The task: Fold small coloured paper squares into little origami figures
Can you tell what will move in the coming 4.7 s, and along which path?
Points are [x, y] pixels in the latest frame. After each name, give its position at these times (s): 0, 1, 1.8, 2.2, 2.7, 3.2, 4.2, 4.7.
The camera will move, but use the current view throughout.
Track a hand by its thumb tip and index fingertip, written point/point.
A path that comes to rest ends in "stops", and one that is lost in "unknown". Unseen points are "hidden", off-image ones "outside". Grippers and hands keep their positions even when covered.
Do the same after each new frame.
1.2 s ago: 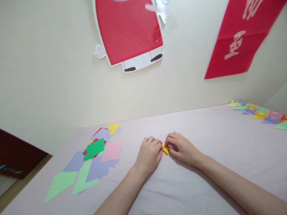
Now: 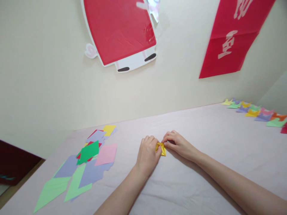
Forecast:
folded yellow origami paper: [162, 149] [160, 151] [159, 151] [159, 151] [158, 136] [159, 141] stops
left hand: [158, 145]/[159, 148] [156, 145]/[158, 148] [156, 144]/[157, 147] [156, 142]/[158, 147] [155, 134]/[155, 133] [161, 144]/[162, 140] [158, 137]/[158, 140] [160, 136]/[158, 139]
right hand: [164, 143]/[162, 147] [161, 146]/[162, 147] [159, 146]/[160, 146] [158, 146]/[160, 147] [161, 134]/[163, 137] [160, 139]/[157, 141] [159, 135]/[161, 138] [159, 133]/[163, 138]

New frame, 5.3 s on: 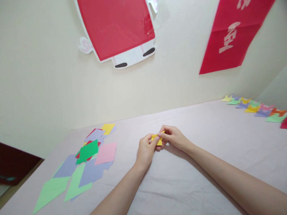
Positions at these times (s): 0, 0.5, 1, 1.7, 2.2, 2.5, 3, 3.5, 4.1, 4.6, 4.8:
folded yellow origami paper: [157, 139] [158, 137] [157, 137] [158, 137] [157, 144] [157, 149] [157, 149] [160, 150] [158, 150] stops
left hand: [162, 135]/[161, 140] [164, 140]/[164, 137] [164, 137]/[164, 137] [160, 135]/[161, 139] [152, 147]/[157, 144] [155, 154]/[159, 148] [154, 153]/[157, 152] [155, 150]/[159, 153] [156, 146]/[157, 150] stops
right hand: [158, 134]/[161, 137] [159, 130]/[163, 135] [159, 131]/[163, 136] [162, 129]/[164, 139] [161, 135]/[160, 136] [162, 145]/[159, 147] [161, 147]/[161, 151] [168, 145]/[161, 149] [159, 144]/[161, 147] stops

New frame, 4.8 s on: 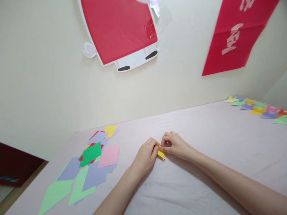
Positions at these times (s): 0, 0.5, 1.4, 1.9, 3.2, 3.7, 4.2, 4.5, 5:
folded yellow origami paper: [161, 152] [161, 154] [159, 144] [159, 146] [164, 148] stops
left hand: [158, 147]/[161, 151] [159, 145]/[161, 150] [158, 149]/[159, 144] [156, 151]/[159, 145] [160, 153]/[163, 151] [160, 157]/[163, 149] stops
right hand: [161, 149]/[162, 149] [162, 149]/[163, 149] [163, 145]/[163, 147] [162, 146]/[159, 145] [163, 145]/[160, 147] [165, 142]/[161, 144] [165, 140]/[161, 141] [166, 140]/[162, 141] [164, 142]/[162, 135]

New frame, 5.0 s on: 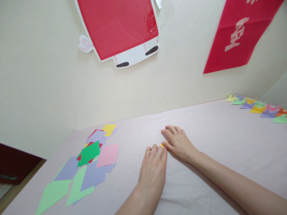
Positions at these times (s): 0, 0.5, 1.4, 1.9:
left hand: [161, 158]/[165, 148] [160, 160]/[165, 149] [152, 169]/[156, 155] [159, 162]/[164, 149]
right hand: [164, 141]/[162, 134] [170, 135]/[164, 130] [164, 140]/[159, 132] [168, 137]/[162, 130]

